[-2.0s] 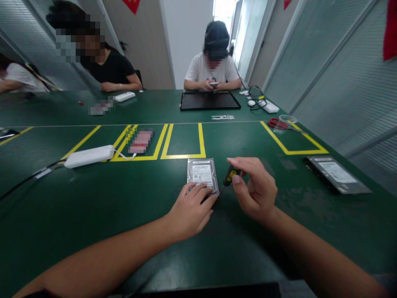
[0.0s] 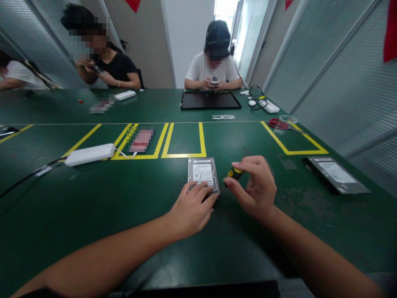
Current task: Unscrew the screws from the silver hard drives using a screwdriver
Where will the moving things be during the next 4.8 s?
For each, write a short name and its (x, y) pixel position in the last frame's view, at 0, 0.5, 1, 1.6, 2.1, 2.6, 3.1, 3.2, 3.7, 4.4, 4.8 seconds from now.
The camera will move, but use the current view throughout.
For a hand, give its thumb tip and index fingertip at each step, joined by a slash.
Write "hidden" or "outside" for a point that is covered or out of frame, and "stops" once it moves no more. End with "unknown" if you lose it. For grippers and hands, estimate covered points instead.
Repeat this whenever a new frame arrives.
right hand: (229, 180)/(233, 166) (232, 178)/(233, 164) (237, 178)/(236, 163) (236, 177)/(235, 164) (238, 177)/(236, 163) (237, 176)/(236, 164) (236, 177)/(235, 164) (236, 178)/(233, 163) (237, 179)/(235, 164) (230, 177)/(234, 164) (236, 178)/(236, 163)

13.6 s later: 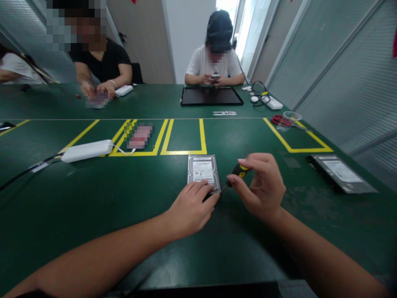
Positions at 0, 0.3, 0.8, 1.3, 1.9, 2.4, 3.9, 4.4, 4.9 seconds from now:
right hand: (231, 177)/(240, 161) (237, 176)/(241, 160) (235, 175)/(239, 160) (233, 175)/(239, 161) (233, 176)/(240, 162) (235, 176)/(239, 161) (239, 178)/(241, 164) stops

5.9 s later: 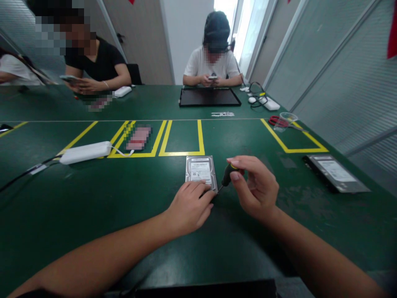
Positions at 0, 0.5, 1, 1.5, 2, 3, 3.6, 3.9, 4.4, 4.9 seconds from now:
left hand: (211, 204)/(215, 195) (215, 196)/(216, 190) stops
right hand: (234, 177)/(233, 165) (230, 181)/(231, 168) (225, 183)/(230, 171) (225, 182)/(229, 168) (226, 183)/(229, 167) (236, 176)/(227, 163) (231, 179)/(228, 166) (234, 179)/(226, 167) (231, 179)/(229, 167) (227, 180)/(227, 169)

